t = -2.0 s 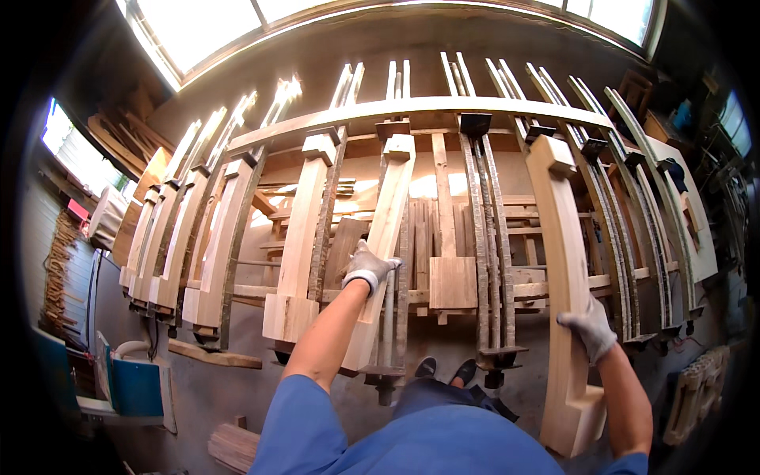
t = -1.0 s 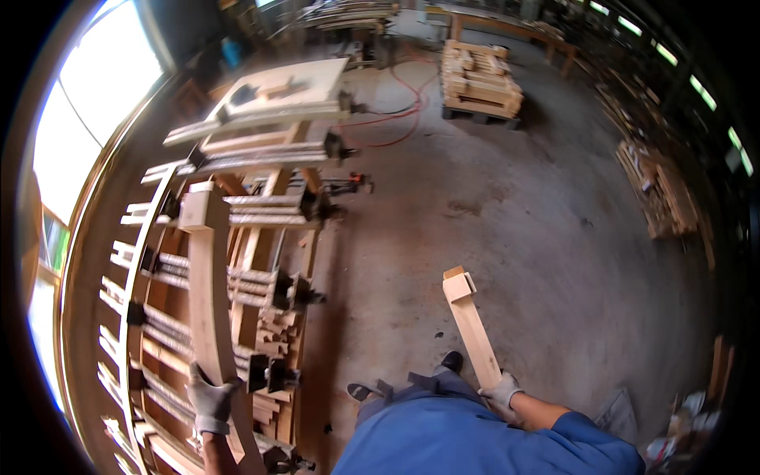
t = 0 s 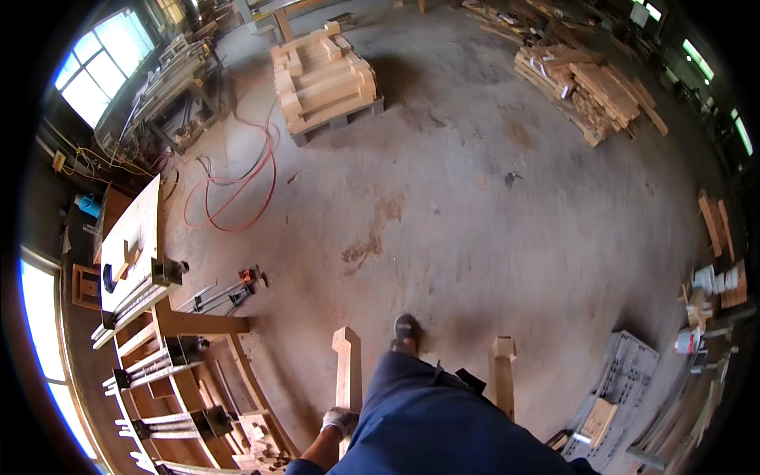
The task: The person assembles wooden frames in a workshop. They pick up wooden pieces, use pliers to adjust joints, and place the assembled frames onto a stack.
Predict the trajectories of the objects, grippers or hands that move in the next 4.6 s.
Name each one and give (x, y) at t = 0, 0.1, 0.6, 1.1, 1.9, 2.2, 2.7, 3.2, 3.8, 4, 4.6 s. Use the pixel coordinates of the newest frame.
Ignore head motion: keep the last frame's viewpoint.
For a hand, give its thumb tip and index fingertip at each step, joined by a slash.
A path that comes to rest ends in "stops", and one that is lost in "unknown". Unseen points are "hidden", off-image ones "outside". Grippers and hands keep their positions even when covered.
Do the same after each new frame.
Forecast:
wooden leg with block ends: (503, 398) (503, 385) (499, 282) (501, 156) (475, 89) (469, 60) (445, 39) (420, 27) (384, 6) (376, 7) outside
wooden leg with block ends: (348, 398) (347, 376) (359, 236) (388, 169) (393, 56) (396, 34) (378, 17) (362, 3) outside outside outside
left hand: (360, 418)/(350, 416) (360, 404)/(350, 400) (365, 284)/(346, 285) (389, 214)/(375, 225) (396, 88)/(384, 95) (401, 63)/(391, 70) (389, 40)/(379, 46) (372, 22)/(364, 27) (359, 11)/(350, 16) (348, 10)/(341, 16) (329, 5)/(321, 10)
right hand: (500, 416)/(506, 414) (504, 399)/(511, 398) (501, 323)/(509, 320) (506, 186)/(517, 186) (486, 108)/(491, 114) (476, 75)/(483, 81) (456, 51)/(463, 55) (431, 35)/(437, 38) (391, 10)/(396, 13) (384, 12)/(388, 13) (361, 5)/(366, 6)

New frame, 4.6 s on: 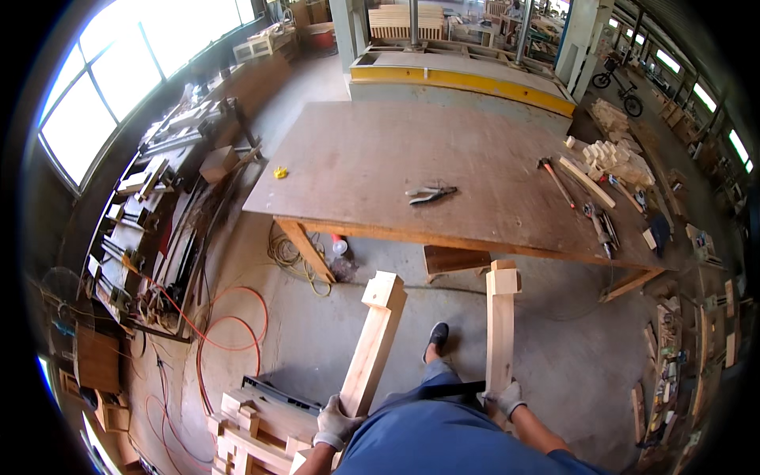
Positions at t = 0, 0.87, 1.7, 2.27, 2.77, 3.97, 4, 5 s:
wooden leg with block ends: (501, 344) (483, 183) (473, 179) stops
wooden leg with block ends: (365, 368) (373, 219) (377, 155) (376, 155) (399, 156) stops
dark-handled pliers: (431, 194) (431, 194) (423, 217) (493, 194) (538, 181) stops
left hand: (369, 417)/(343, 401) (369, 289)/(347, 286) (374, 192)/(366, 178) (369, 208)/(363, 201) (384, 199)/(382, 199) (387, 221)/(404, 184) (386, 223)/(404, 185) (391, 229)/(410, 194)
right hand: (483, 391)/(500, 378) (488, 224)/(503, 218) (434, 223)/(436, 224) (489, 197)/(491, 208) (480, 235)/(510, 216) (454, 246)/(485, 236) (454, 246)/(484, 236) (479, 240)/(489, 239)

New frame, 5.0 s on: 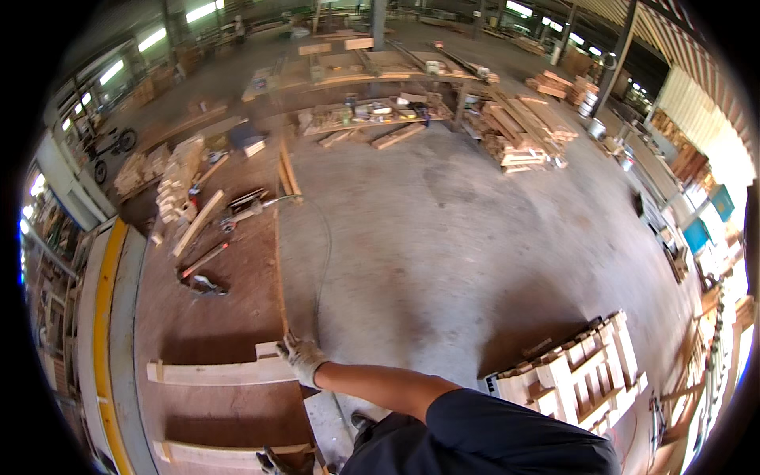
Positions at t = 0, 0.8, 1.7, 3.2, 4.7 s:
left hand: (309, 446)/(264, 436) (310, 431)/(269, 426) (311, 432)/(269, 426) (314, 433)/(270, 427) (320, 439)/(274, 431)
right hand: (290, 354)/(285, 343) (316, 367)/(292, 330) stops

